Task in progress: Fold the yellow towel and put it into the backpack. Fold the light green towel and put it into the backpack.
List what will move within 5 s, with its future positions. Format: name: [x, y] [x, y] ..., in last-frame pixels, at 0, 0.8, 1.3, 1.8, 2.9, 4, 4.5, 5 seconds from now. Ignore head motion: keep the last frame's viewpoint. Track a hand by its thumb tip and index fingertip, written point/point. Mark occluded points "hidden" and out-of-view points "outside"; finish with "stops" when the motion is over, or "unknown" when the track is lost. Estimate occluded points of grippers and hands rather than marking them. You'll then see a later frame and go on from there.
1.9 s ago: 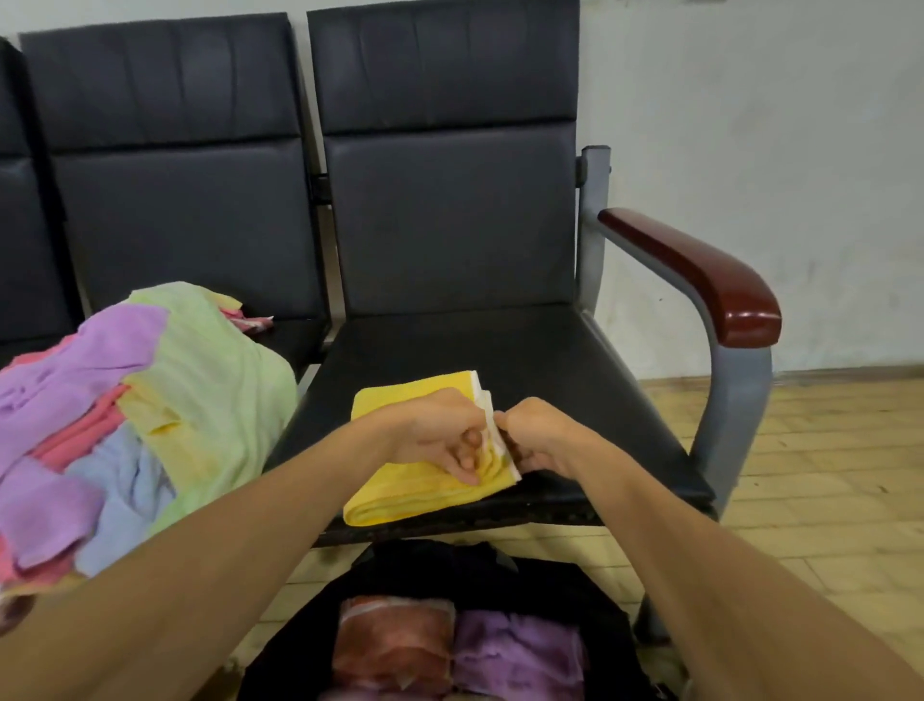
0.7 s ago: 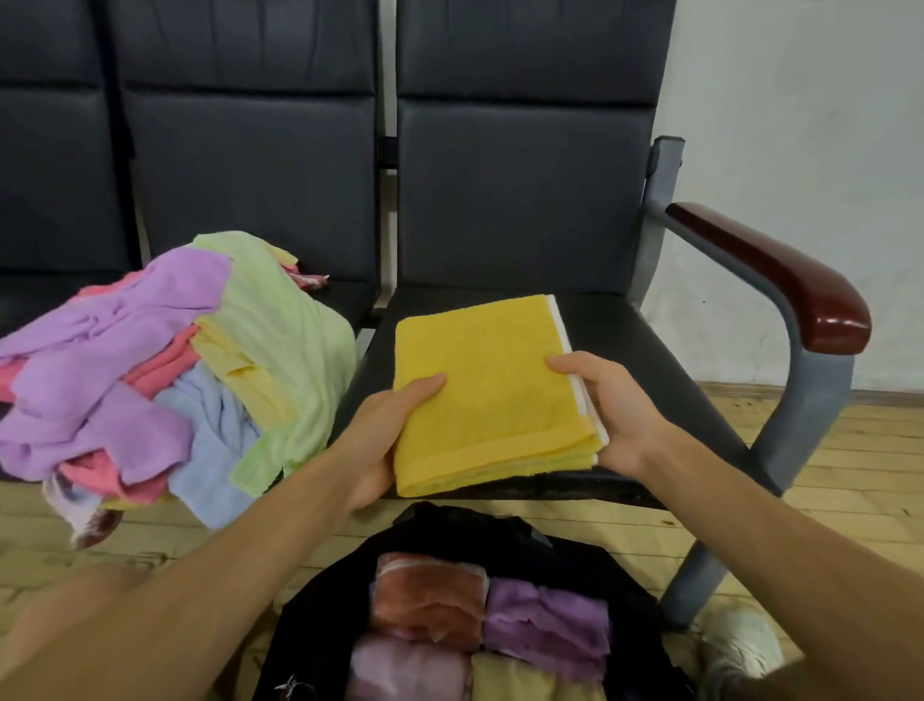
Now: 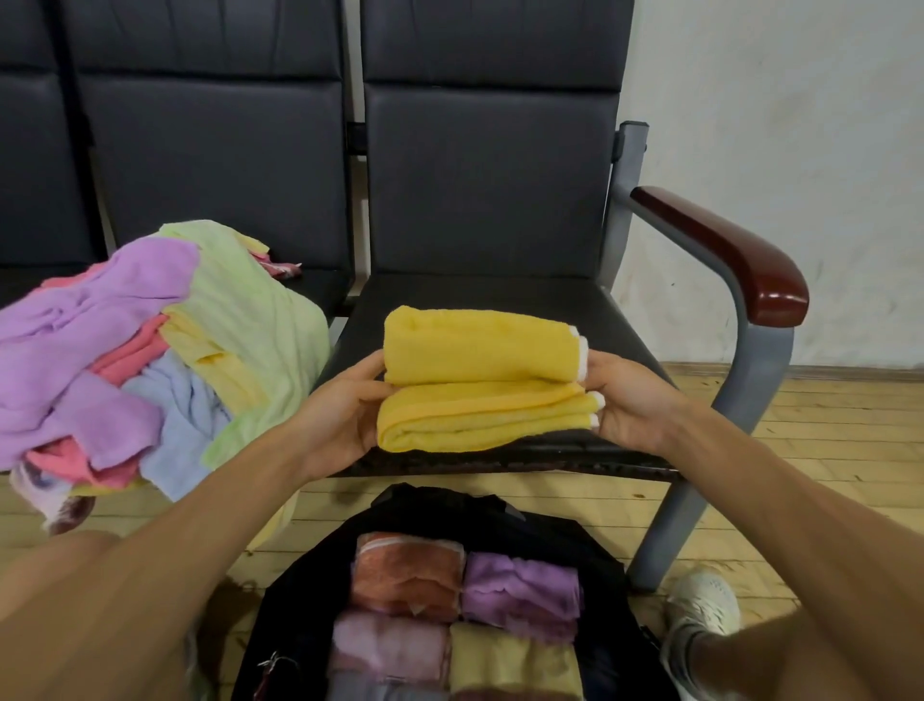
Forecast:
bright yellow towel with white trim: [488, 379] [475, 415] [467, 532] [399, 604] [393, 635] stops
light green striped towel: [253, 318] [253, 318] [253, 318] [253, 318] [253, 318] [266, 330] [321, 346] [427, 402]
left hand: [410, 387]/[429, 347] [430, 406]/[425, 380] [426, 506]/[416, 471] [358, 635]/[363, 576] [343, 615]/[341, 598] [196, 418]/[224, 408] [282, 378]/[302, 335] [395, 410]/[401, 381]
right hand: [551, 375]/[523, 361] [522, 413]/[513, 397] [519, 539]/[503, 523] [443, 629]/[455, 608] [451, 639]/[459, 633] [252, 415]/[283, 389] [407, 365]/[380, 358] [536, 369]/[532, 384]

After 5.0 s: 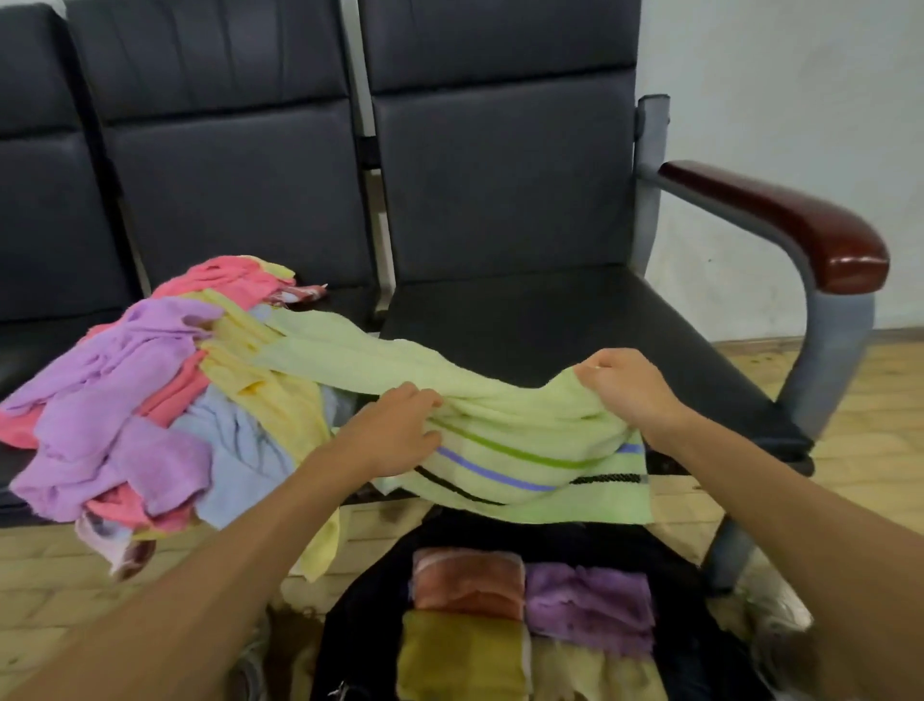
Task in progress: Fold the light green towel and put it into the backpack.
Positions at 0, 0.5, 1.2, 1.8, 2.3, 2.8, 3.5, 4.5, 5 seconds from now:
light green striped towel: [469, 412] [483, 425] [515, 456] [514, 445] [518, 455] [529, 472] [522, 448] [510, 470] [530, 481]
left hand: [441, 426]/[443, 394] [490, 444]/[491, 450] [453, 466]/[463, 455] [423, 425]/[429, 433] [425, 415]/[438, 422] [455, 450]/[467, 449] [353, 344]/[378, 347] [329, 380]/[340, 383] [384, 440]/[410, 462]
right hand: [586, 369]/[583, 384] [544, 427]/[540, 389] [592, 373]/[588, 391] [638, 374]/[614, 353] [641, 360]/[620, 353] [605, 365]/[605, 363] [690, 353]/[684, 346] [680, 334]/[666, 328] [672, 372]/[664, 369]

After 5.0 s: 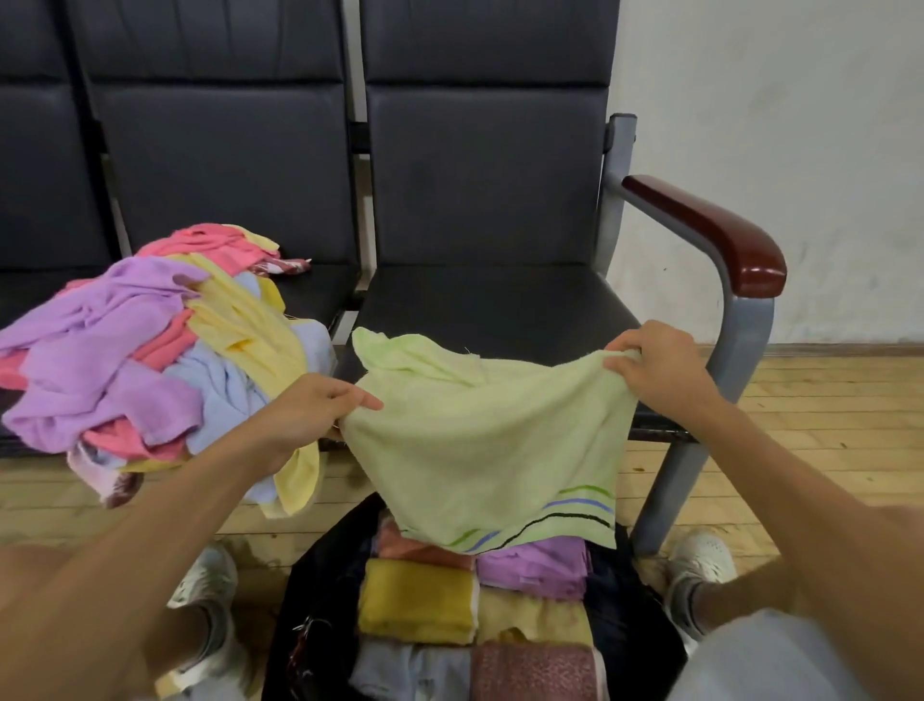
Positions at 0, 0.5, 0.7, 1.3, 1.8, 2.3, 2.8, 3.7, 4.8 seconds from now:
light green striped towel: [488, 441] [477, 445] [467, 434] [482, 476] [470, 415] [464, 447] [471, 416] [466, 420] [496, 379]
left hand: [364, 389]/[386, 408] [349, 378]/[334, 410] [351, 354]/[368, 370] [381, 346]/[411, 367] [329, 321]/[338, 335] [310, 321]/[317, 325] [319, 320]/[326, 330] [313, 317]/[317, 322] [392, 305]/[400, 308]
right hand: [610, 348]/[604, 347] [606, 345]/[605, 368] [596, 333]/[580, 346] [549, 344]/[535, 373] [617, 311]/[608, 324] [616, 332]/[612, 336] [620, 321]/[616, 326] [616, 329]/[625, 333] [592, 294]/[572, 295]

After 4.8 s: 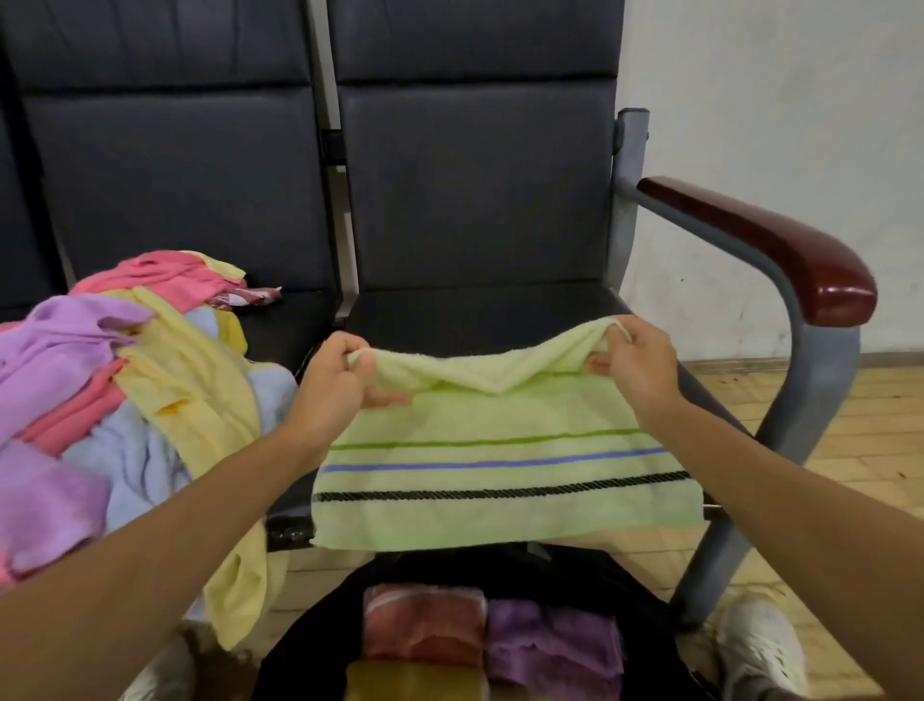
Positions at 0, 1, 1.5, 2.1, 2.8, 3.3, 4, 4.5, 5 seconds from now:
light green striped towel: [502, 441] [465, 420] [471, 430] [472, 428] [474, 444] [529, 451] [520, 447] [505, 437] [501, 424]
left hand: [365, 350]/[375, 355] [337, 381]/[357, 378] [316, 427]/[341, 421] [327, 427]/[320, 425] [351, 358]/[340, 367] [549, 378]/[544, 374] [438, 450]/[443, 438] [420, 439]/[412, 446] [444, 428]/[466, 427]
right hand: [618, 326]/[594, 327] [586, 375]/[572, 372] [650, 377]/[638, 385] [617, 417]/[636, 426] [555, 418]/[576, 416] [594, 402]/[596, 387] [549, 382]/[568, 400] [534, 385]/[519, 386] [543, 351]/[514, 360]

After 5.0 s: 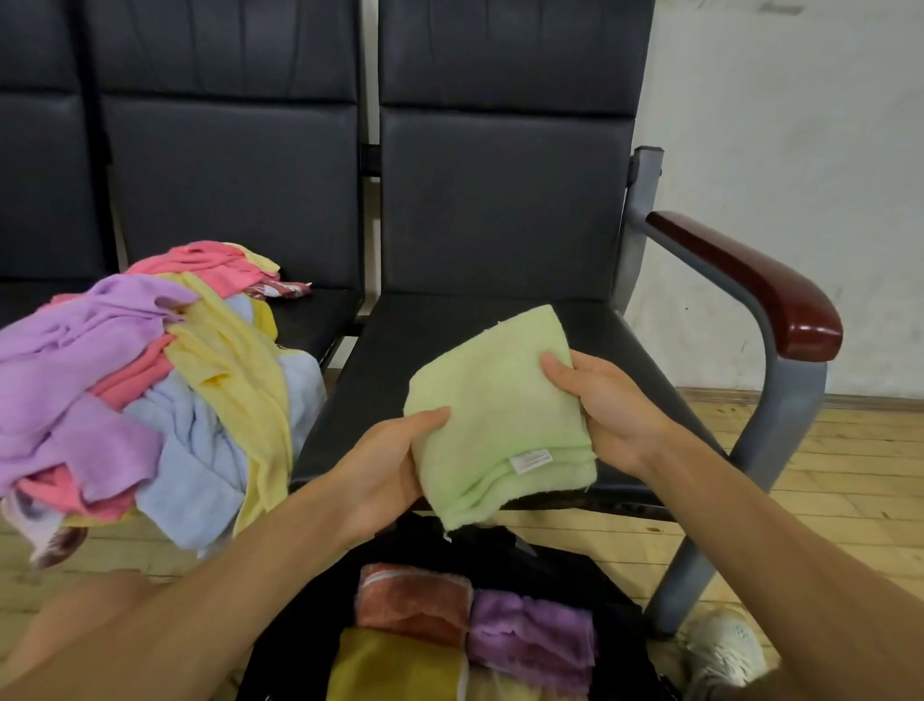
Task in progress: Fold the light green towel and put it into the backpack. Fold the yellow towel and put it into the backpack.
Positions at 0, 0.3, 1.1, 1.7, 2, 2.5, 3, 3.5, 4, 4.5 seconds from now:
light green striped towel: [500, 416] [497, 433] [493, 446] [478, 441] [473, 473] [522, 614] [531, 684] outside stops
left hand: [450, 415]/[469, 417] [427, 393]/[408, 362] [435, 425]/[429, 400] [438, 419]/[455, 425] [428, 472]/[445, 460] [463, 627]/[485, 590] [478, 679]/[473, 658] outside [441, 585]/[446, 560] [153, 414]/[174, 406]
right hand: [540, 357]/[515, 362] [548, 383]/[547, 361] [536, 451]/[542, 429] [526, 396]/[516, 419] [527, 483]/[504, 470] [579, 619]/[543, 581] outside/[569, 682] outside/[583, 699] [535, 622]/[528, 623] [268, 414]/[252, 419]

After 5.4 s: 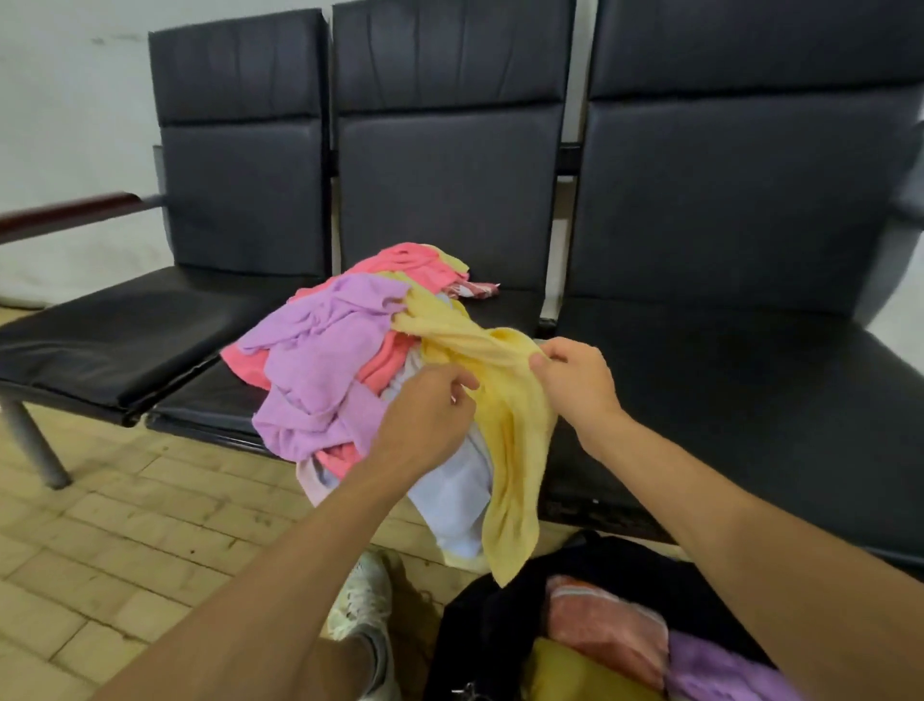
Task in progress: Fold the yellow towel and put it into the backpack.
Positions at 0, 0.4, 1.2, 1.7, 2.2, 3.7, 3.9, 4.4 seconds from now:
pale yellow towel: [502, 390] [620, 429] [636, 466] [643, 463] [624, 471] [607, 508] [628, 513] [665, 547]
left hand: [459, 392]/[477, 382] [641, 405]/[603, 341] [569, 490]/[569, 459] [655, 519]/[671, 521] [603, 469]/[597, 462] [573, 470]/[571, 464] [562, 466]/[564, 466] [575, 475]/[567, 472]
right hand: [538, 357]/[521, 358] [789, 378]/[752, 375] [800, 490]/[780, 489] [750, 492]/[713, 446] [759, 480]/[753, 460] [727, 470]/[726, 476] [786, 452]/[786, 437] [828, 560]/[809, 562]

